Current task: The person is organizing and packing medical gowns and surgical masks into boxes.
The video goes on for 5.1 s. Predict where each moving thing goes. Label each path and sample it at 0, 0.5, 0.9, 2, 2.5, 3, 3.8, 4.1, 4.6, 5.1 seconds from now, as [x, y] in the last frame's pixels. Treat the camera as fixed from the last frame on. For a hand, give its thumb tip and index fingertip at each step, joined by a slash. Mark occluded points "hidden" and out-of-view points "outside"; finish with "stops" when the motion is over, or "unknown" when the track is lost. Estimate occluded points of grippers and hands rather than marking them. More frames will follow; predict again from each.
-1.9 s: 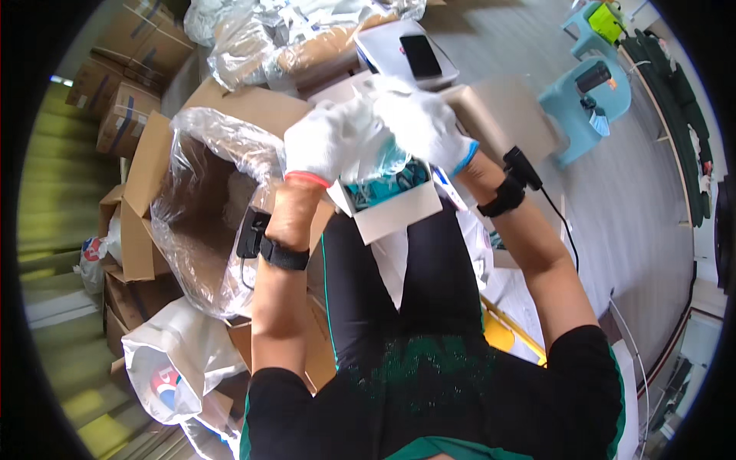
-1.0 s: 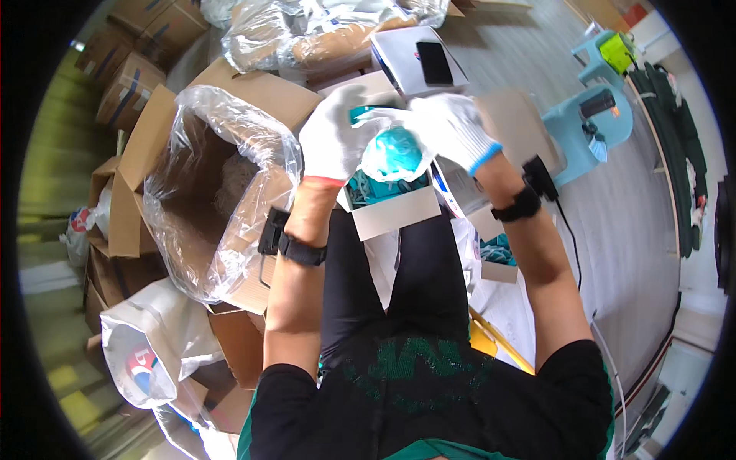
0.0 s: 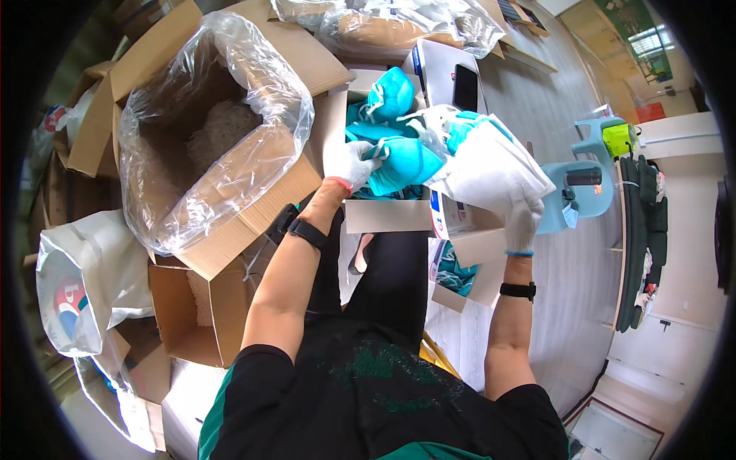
bunch of white mask packets: [489, 167] [508, 173] [470, 202] [472, 142] outside hidden hidden hidden hidden hidden
bunch of teal face masks: [403, 159] [398, 147] [389, 141] stops
black-handled scissors: hidden hidden hidden hidden hidden hidden hidden hidden [447, 210] [412, 195]
left hand: [379, 161]/[375, 152] [392, 157]/[382, 132] [444, 160]/[450, 139] [325, 205]/[323, 193] [327, 206]/[332, 192] [324, 198]/[327, 190] [327, 195]/[329, 188] [327, 194]/[329, 188] [322, 194]/[325, 187] [317, 196]/[320, 192]
right hand: [517, 184]/[514, 178] [539, 207]/[535, 196] [507, 204]/[505, 190] [490, 184]/[480, 188] [435, 1]/outside [418, 205]/[422, 209] [397, 178]/[405, 177] [390, 164]/[395, 164] [443, 204]/[457, 199] [417, 189]/[427, 192]

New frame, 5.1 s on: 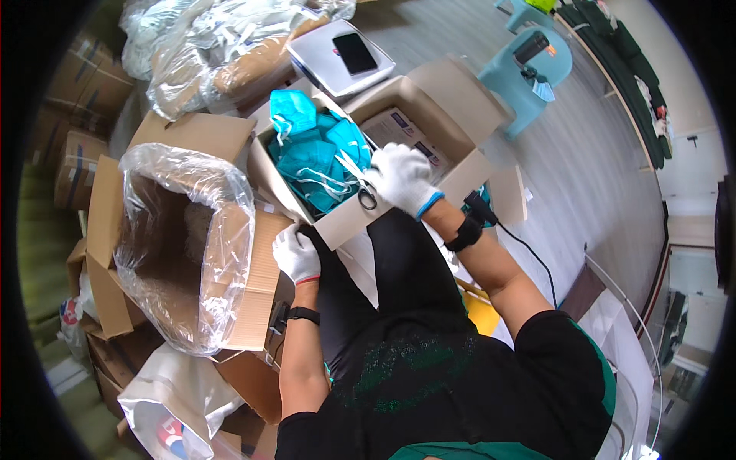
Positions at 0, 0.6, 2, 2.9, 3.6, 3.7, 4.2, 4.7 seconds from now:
black-handled scissors: [362, 184] [367, 182] [367, 182] [367, 182] [356, 163] [355, 163] [441, 301] [452, 317]
bunch of white mask packets: [423, 155] [408, 167] [384, 287] [396, 291] [391, 312] [391, 314] [389, 308] [398, 302]
left hand: [298, 233]/[298, 227] [295, 233]/[295, 227] [379, 283]/[368, 269] [395, 286]/[397, 272] [403, 307]/[405, 299] [403, 308]/[404, 300] [400, 305]/[392, 307] [423, 298]/[419, 296]
right hand: [369, 172]/[381, 167] [411, 126]/[414, 137] [386, 252]/[373, 242] [409, 271]/[404, 266] [371, 178]/[370, 163] [372, 183]/[372, 171] [444, 315]/[443, 299] [453, 334]/[462, 329]

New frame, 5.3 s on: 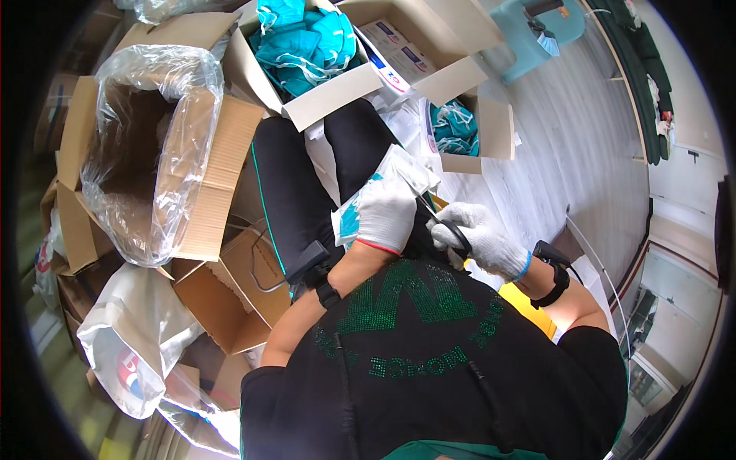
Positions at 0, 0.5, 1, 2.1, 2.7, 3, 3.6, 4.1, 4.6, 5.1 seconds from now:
black-handled scissors: [435, 214] [434, 209] [434, 210] [329, 64] stops
bunch of white mask packets: [382, 195] [379, 198] [386, 173] [352, 189] [381, 213] [372, 240] [355, 196] [363, 202] [359, 199] [340, 61]
left hand: [400, 198]/[395, 195] [407, 210]/[405, 205] [400, 185]/[395, 187] [343, 169]/[345, 165] [398, 192]/[388, 193] [416, 208]/[401, 210] [347, 143]/[343, 149] [356, 137]/[352, 157] [353, 121]/[349, 143] [325, 24]/[314, 24]
right hand: [435, 230]/[435, 233] [429, 216]/[435, 228] [434, 228]/[433, 219] [347, 131]/[329, 111] [389, 178]/[393, 178] [398, 163]/[404, 163] [388, 122]/[380, 131] [401, 167]/[395, 183] [471, 138]/[444, 141] [369, 110]/[384, 76]

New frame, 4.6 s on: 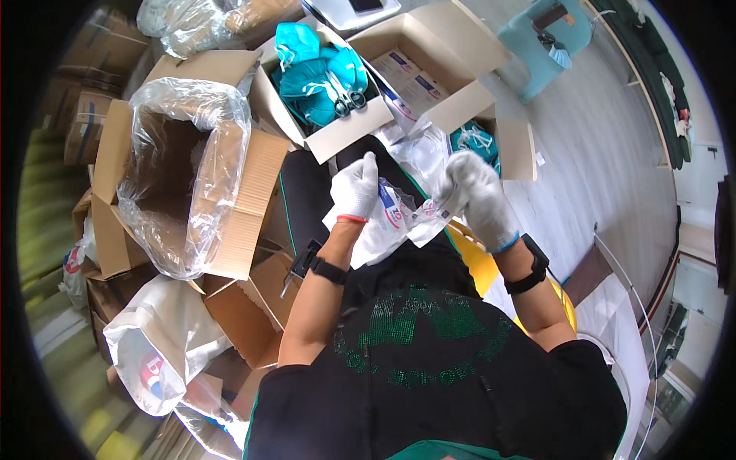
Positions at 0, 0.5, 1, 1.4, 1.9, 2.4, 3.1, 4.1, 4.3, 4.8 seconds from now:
bunch of white mask packets: [377, 224] [350, 94] [331, 62] [332, 33] [352, 39] [399, 15] [470, 28] [365, 46] [359, 53] outside
bunch of teal face masks: hidden hidden hidden [303, 44] [318, 46] [323, 69] [339, 59] [316, 70] stops
left hand: [368, 150]/[366, 171] [335, 59]/[326, 59] [315, 95]/[334, 89] [312, 114]/[333, 110] [322, 105]/[336, 108] [329, 101]/[339, 110] [318, 61]/[321, 69] [384, 70]/[381, 62] [369, 84]/[371, 80] [308, 149]/[306, 148]
right hand: [471, 160]/[448, 165] [374, 140]/[388, 106] [383, 41]/[375, 41] [381, 7]/[373, 7] [384, 20]/[384, 21] [464, 11]/[456, 14] [516, 44]/[510, 35] [431, 54]/[427, 64] [402, 64]/[397, 72] outside

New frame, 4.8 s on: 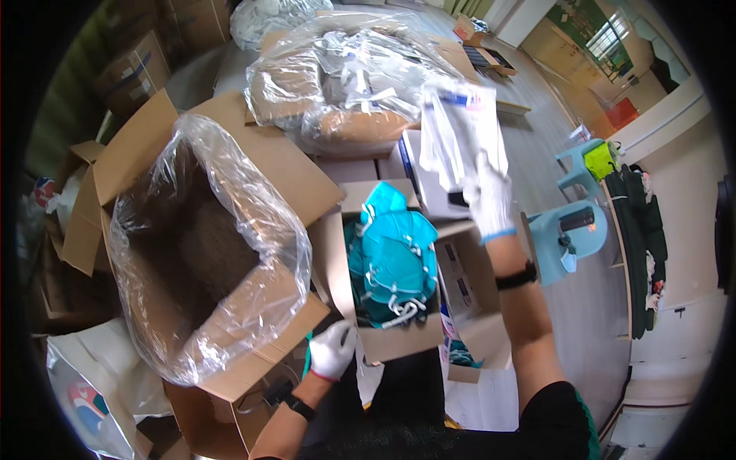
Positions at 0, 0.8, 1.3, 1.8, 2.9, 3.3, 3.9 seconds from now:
bunch of white mask packets: hidden hidden [443, 293] [439, 302] [451, 370] [418, 405] [408, 402]
left hand: [351, 329]/[350, 326] [346, 323]/[346, 323] [335, 322]/[335, 322] [325, 320]/[326, 319] [446, 388]/[435, 323] [396, 387]/[396, 380] [405, 390]/[409, 365]
right hand: [481, 153]/[470, 162] [436, 260]/[443, 260] [454, 291]/[455, 284] [443, 299]/[448, 279] [475, 369]/[484, 358] [431, 408]/[434, 389] [431, 391]/[428, 365]

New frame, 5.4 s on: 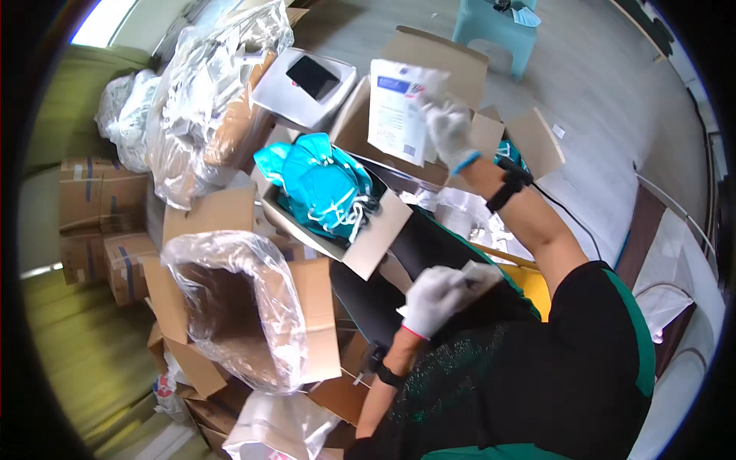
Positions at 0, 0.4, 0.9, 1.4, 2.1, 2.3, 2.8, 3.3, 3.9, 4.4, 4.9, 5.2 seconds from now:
black-handled scissors: [363, 209] [363, 209] [363, 209] [363, 209] [363, 209] [363, 209] [363, 209] [358, 192] [350, 159] [338, 179] [336, 166] [450, 139]
bunch of white mask packets: [466, 285] [429, 271] [447, 292] [463, 302] [465, 258] [444, 295] [412, 322] [415, 314] [416, 310] [418, 308] [417, 312] [417, 314]
white mask packet with blue label: [403, 112] [447, 269] [452, 284] [465, 302] [468, 261] [451, 300] hidden hidden hidden hidden hidden hidden
left hand: [456, 287]/[458, 275] [414, 247]/[420, 245] [439, 272]/[429, 261] [462, 272]/[449, 263] [280, 341]/[278, 331] [356, 331]/[333, 317] [427, 300]/[417, 300] [429, 296]/[415, 292] [427, 292]/[416, 289] [430, 288]/[419, 286] [428, 294]/[417, 293] [428, 295]/[419, 297]
right hand: [418, 96]/[414, 92] [465, 226]/[456, 224] [461, 256]/[469, 234] [463, 271]/[454, 249] [478, 226]/[478, 221] [468, 273]/[464, 267] [445, 289]/[433, 288] [357, 198]/[371, 181] [370, 149]/[349, 133] [332, 170]/[322, 139] [362, 135]/[336, 126] [454, 150]/[435, 144]

